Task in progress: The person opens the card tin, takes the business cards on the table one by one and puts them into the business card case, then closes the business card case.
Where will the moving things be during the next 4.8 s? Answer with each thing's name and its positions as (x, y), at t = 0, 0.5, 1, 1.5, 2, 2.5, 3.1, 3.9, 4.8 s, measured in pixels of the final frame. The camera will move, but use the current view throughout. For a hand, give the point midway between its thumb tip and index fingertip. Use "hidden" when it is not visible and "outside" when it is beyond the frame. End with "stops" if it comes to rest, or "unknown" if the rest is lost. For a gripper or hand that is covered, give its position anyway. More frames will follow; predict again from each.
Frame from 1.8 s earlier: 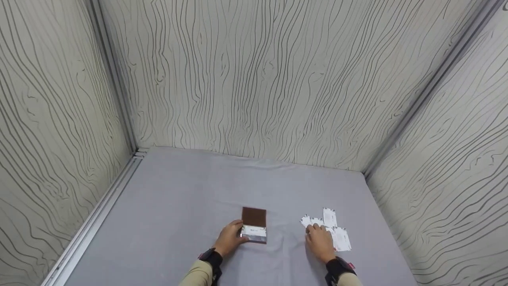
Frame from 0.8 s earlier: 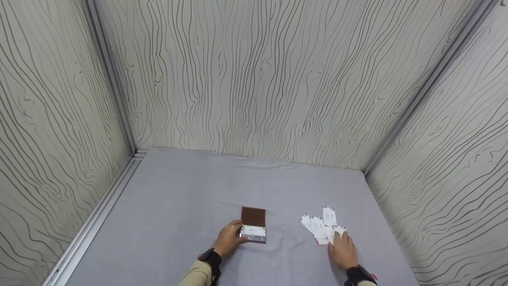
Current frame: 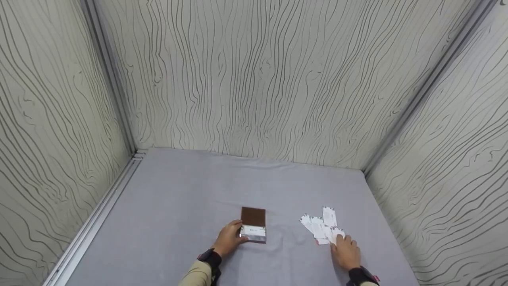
white business card with dark corner pattern: (338, 235) (336, 236) (334, 237) (331, 233) (324, 233) (317, 234) (306, 231) (285, 228) (269, 222)
right hand: (341, 250) (343, 249) (346, 245) (346, 240) (339, 239) (332, 238) (320, 234) (298, 230) (284, 225)

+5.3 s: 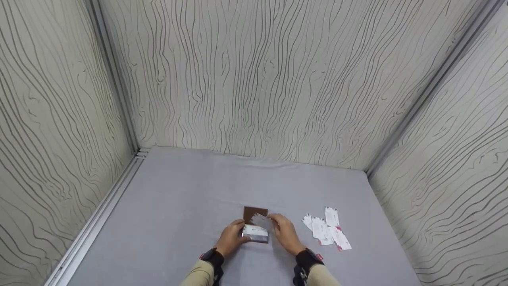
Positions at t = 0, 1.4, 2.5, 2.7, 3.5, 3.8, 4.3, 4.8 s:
white business card with dark corner pattern: (263, 222) (255, 228) stops
right hand: (276, 225) (267, 230) (265, 235) stops

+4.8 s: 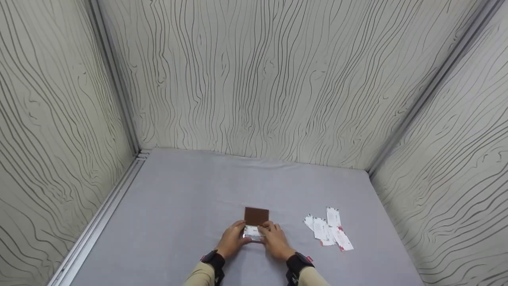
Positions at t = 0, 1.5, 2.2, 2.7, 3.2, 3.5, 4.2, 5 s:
white business card with red corners: (341, 239) (341, 239) (341, 239) (339, 236) (338, 237) (337, 237) (327, 234) (321, 237)
right hand: (266, 239) (306, 241) (331, 245) (339, 249) (344, 249) (346, 249) (336, 243) (334, 243)

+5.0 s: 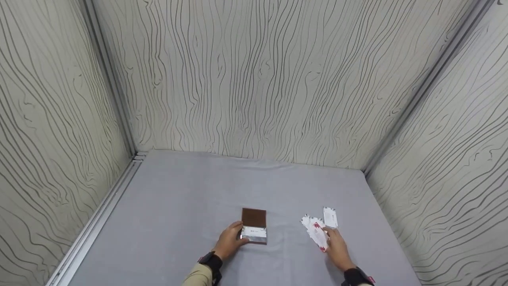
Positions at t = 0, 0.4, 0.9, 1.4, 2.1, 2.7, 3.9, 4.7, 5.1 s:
white business card with red corners: (317, 237) (308, 234) (293, 231) (272, 226) (255, 227) (252, 230) stops
right hand: (331, 243) (321, 239) (307, 235) (285, 229) (268, 228) (265, 232) (261, 239) (265, 241) (270, 239)

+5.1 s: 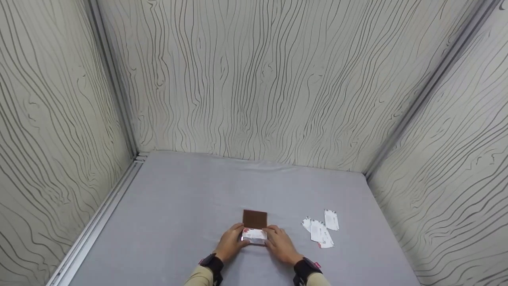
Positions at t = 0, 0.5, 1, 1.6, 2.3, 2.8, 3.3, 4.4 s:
right hand: (270, 241) (282, 241) (299, 238) (317, 239) (325, 245) (328, 244) (325, 242) (320, 237)

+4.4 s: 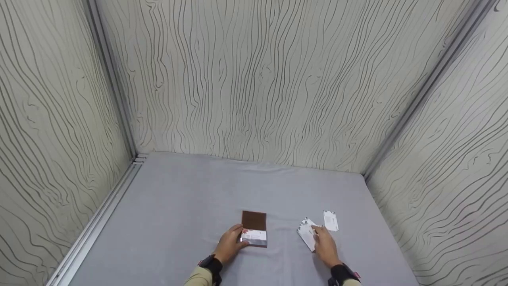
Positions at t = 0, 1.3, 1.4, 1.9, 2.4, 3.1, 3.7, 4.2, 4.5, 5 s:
white business card with dark corner pattern: (308, 236) (272, 225) (269, 224) (259, 224) (257, 228) (253, 233) stops
right hand: (319, 238) (287, 229) (284, 228) (274, 229) (273, 233) (265, 237) (262, 241) stops

